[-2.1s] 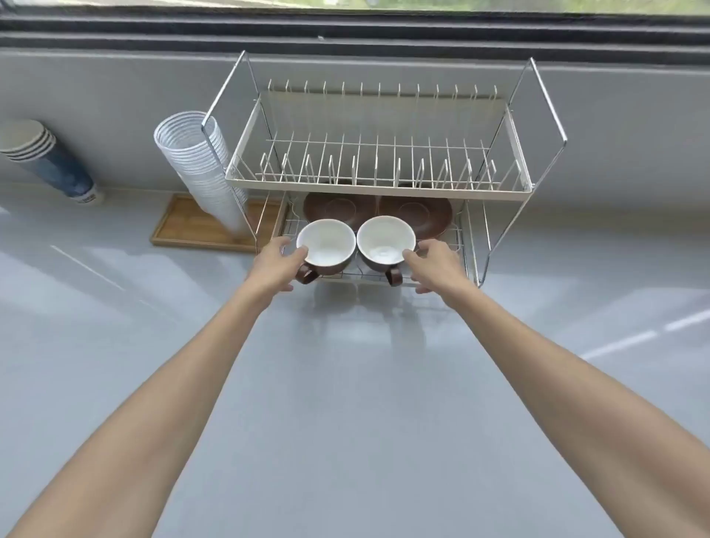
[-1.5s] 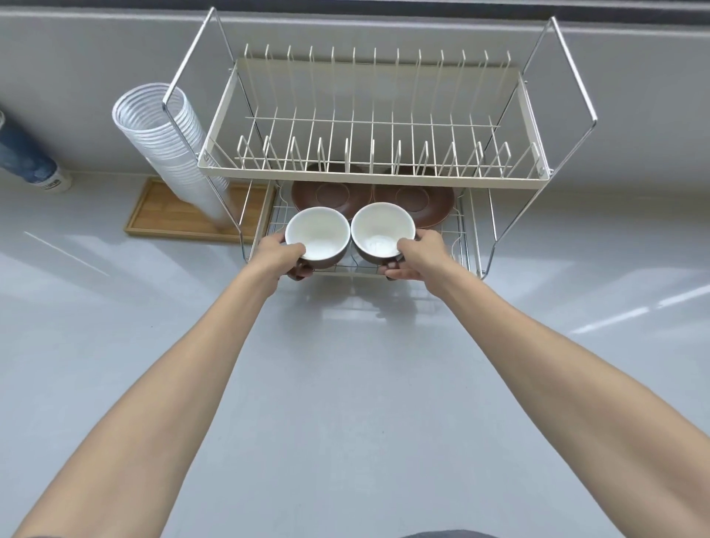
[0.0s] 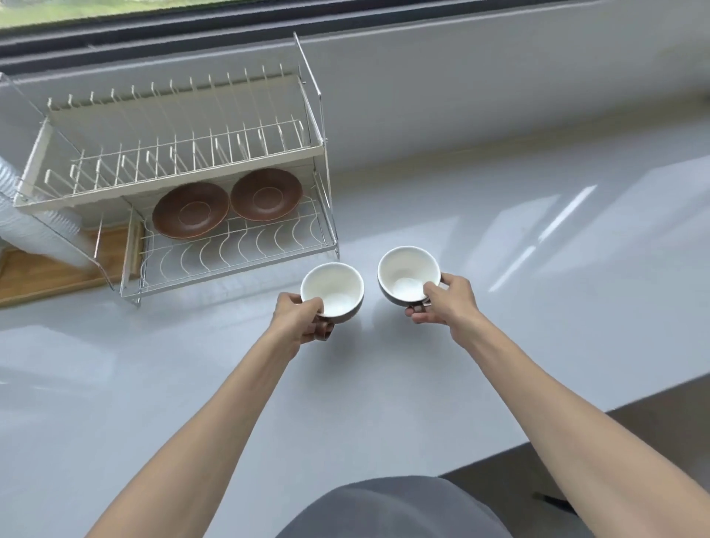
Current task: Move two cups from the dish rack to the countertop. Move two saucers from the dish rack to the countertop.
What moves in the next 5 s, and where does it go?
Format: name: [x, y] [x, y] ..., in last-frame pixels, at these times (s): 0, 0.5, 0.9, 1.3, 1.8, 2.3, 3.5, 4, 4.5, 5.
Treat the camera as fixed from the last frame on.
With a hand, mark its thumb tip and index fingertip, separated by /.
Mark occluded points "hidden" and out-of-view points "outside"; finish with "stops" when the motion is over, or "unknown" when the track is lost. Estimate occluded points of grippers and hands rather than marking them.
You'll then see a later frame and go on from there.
brown cup with white interior: [333, 292] [404, 257] [410, 240] [416, 232] stops
brown cup with white interior: [408, 275] [476, 256] [486, 245] [482, 238] stops
left hand: [317, 312]/[308, 302] [393, 274]/[379, 269] [402, 256]/[389, 253] [407, 247]/[394, 244] [409, 245]/[395, 241] [402, 237]/[387, 238] [195, 244]/[180, 230] [231, 226]/[216, 216] [243, 211]/[236, 220] [246, 220]/[245, 216]
right hand: [433, 296]/[423, 283] [493, 276]/[489, 266] [499, 264]/[500, 253] [495, 257]/[495, 248] [494, 253]/[494, 245] [499, 250]/[489, 254] [265, 217]/[270, 194] [274, 204]/[281, 189] [277, 187]/[294, 186] [284, 189]/[297, 186]

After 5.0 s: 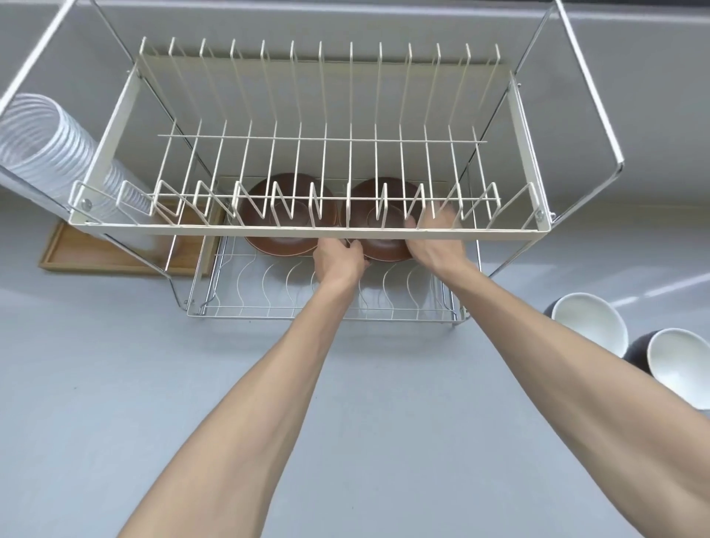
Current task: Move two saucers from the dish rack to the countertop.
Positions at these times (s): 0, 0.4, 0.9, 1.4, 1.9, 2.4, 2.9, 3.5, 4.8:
brown saucer: [384, 220] [381, 232] [376, 288] [418, 372] [535, 451] [615, 479] [636, 481] [642, 473] [642, 473]
left hand: [353, 246]/[356, 247] [343, 256]/[343, 235] [331, 310]/[325, 284] [363, 386]/[363, 362] [481, 444]/[478, 418] [563, 460]/[554, 437] [585, 461]/[577, 442] [592, 471]/[578, 444] [237, 292]/[225, 262]
right hand: [413, 217]/[427, 212] [434, 228]/[432, 221] [428, 282]/[434, 270] [478, 376]/[480, 357] [600, 476]/[597, 457] [683, 512]/[678, 498] [702, 514]/[697, 499] outside [345, 279]/[353, 250]

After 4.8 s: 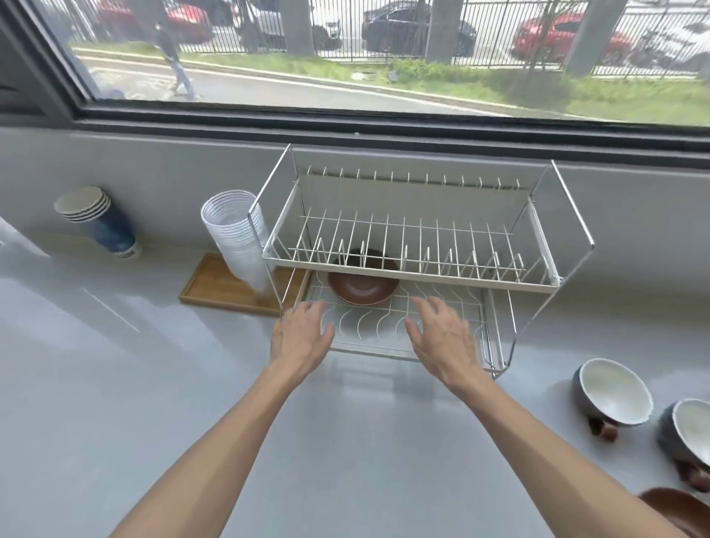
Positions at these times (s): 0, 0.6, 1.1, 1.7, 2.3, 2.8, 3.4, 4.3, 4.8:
brown saucer: [364, 278] [364, 278] [362, 277] [363, 288] [384, 343] [450, 438] [558, 508] [549, 491] [544, 490]
left hand: [330, 322]/[322, 302] [340, 281]/[330, 275] [338, 270]/[324, 275] [325, 290]/[333, 284] [345, 336]/[354, 322] [415, 421]/[417, 403] [525, 491]/[525, 474] [526, 474]/[523, 458] [512, 468]/[503, 444]
right hand: [409, 320]/[415, 302] [396, 284]/[397, 276] [383, 280]/[401, 278] [387, 279]/[394, 276] [422, 338]/[422, 338] [499, 444]/[496, 440] [613, 528]/[607, 518] [600, 509]/[598, 499] [606, 511]/[599, 498]

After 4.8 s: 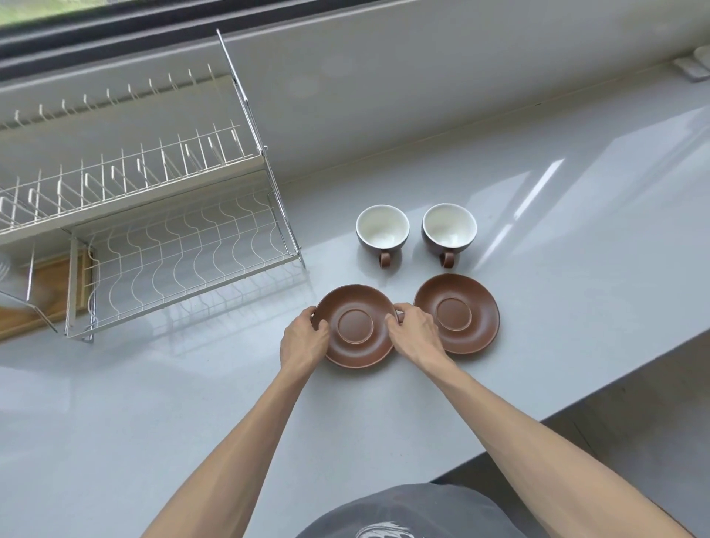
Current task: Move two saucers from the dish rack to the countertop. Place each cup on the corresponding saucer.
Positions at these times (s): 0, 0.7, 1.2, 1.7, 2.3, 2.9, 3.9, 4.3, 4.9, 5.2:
brown cup with white interior: [449, 228] [449, 228] [447, 230] [449, 232] [461, 245] [465, 304] stops
left hand: [321, 324]/[319, 310] [419, 221]/[411, 210] [431, 228]/[428, 235] [431, 242]/[429, 225] [439, 253]/[435, 236] [439, 313]/[437, 294] [433, 306]/[427, 289] [375, 268]/[371, 255] [353, 228]/[341, 222] [363, 231]/[354, 224]
right hand: [392, 314]/[394, 308] [478, 229]/[477, 226] [476, 228]/[475, 223] [483, 241]/[472, 234] [497, 257]/[485, 247] [506, 319]/[488, 315] [497, 303]/[502, 289] [444, 252]/[450, 234] [402, 225]/[410, 218] [406, 224]/[404, 224]

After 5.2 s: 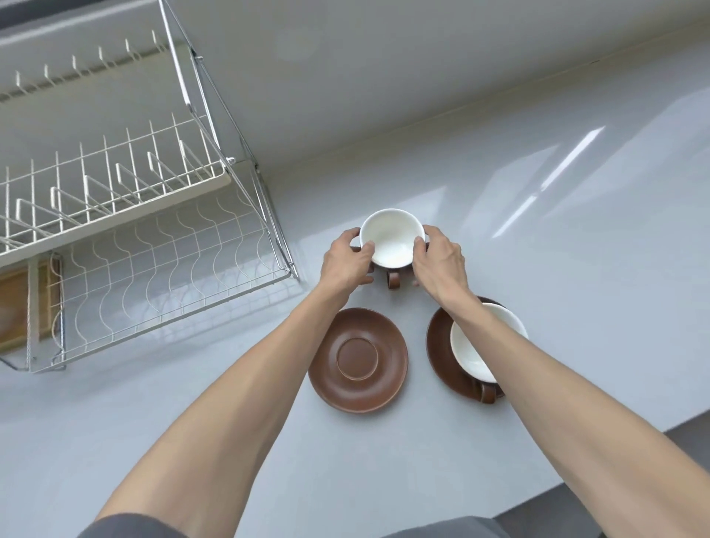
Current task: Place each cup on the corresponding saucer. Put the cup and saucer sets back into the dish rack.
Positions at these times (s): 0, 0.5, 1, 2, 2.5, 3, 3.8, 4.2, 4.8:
brown cup with white interior: [392, 241] [386, 247] [373, 278] [355, 359] [355, 363] [354, 363] [337, 372] [278, 363] [159, 298]
brown saucer: [357, 361] [357, 361] [357, 361] [357, 361] [357, 361] [358, 364] [343, 373] [291, 366] [185, 312]
left hand: [368, 243]/[358, 231] [356, 256]/[354, 235] [342, 287]/[337, 261] [323, 370]/[321, 338] [325, 369]/[321, 342] [317, 353]/[315, 335] [310, 355]/[310, 349] [245, 352]/[247, 343] [127, 291]/[132, 283]
right hand: [420, 237]/[418, 232] [424, 247]/[412, 242] [406, 278]/[395, 276] [393, 354]/[386, 341] [387, 358]/[382, 347] [390, 341]/[396, 329] [376, 341]/[379, 377] [313, 327]/[320, 350] [203, 259]/[214, 284]

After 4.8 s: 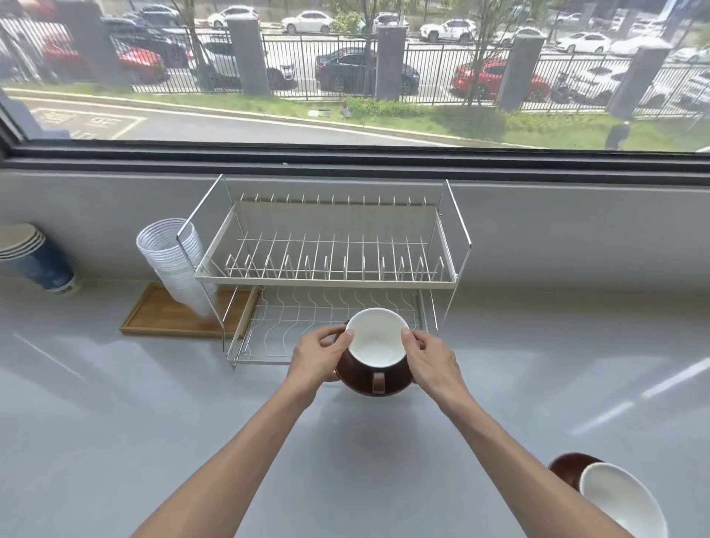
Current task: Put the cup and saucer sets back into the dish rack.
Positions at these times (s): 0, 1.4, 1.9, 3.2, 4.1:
brown cup with white interior: [377, 341] [380, 300] stops
brown saucer: [375, 358] [378, 314] stops
left hand: [351, 328]/[350, 325] [361, 289]/[358, 290] [362, 289]/[358, 291] [436, 387]/[436, 366] [598, 476]/[558, 448]
right hand: [407, 327]/[400, 347] [404, 292]/[400, 300] [405, 291]/[399, 303] [460, 391]/[467, 371] [667, 523]/[674, 517]

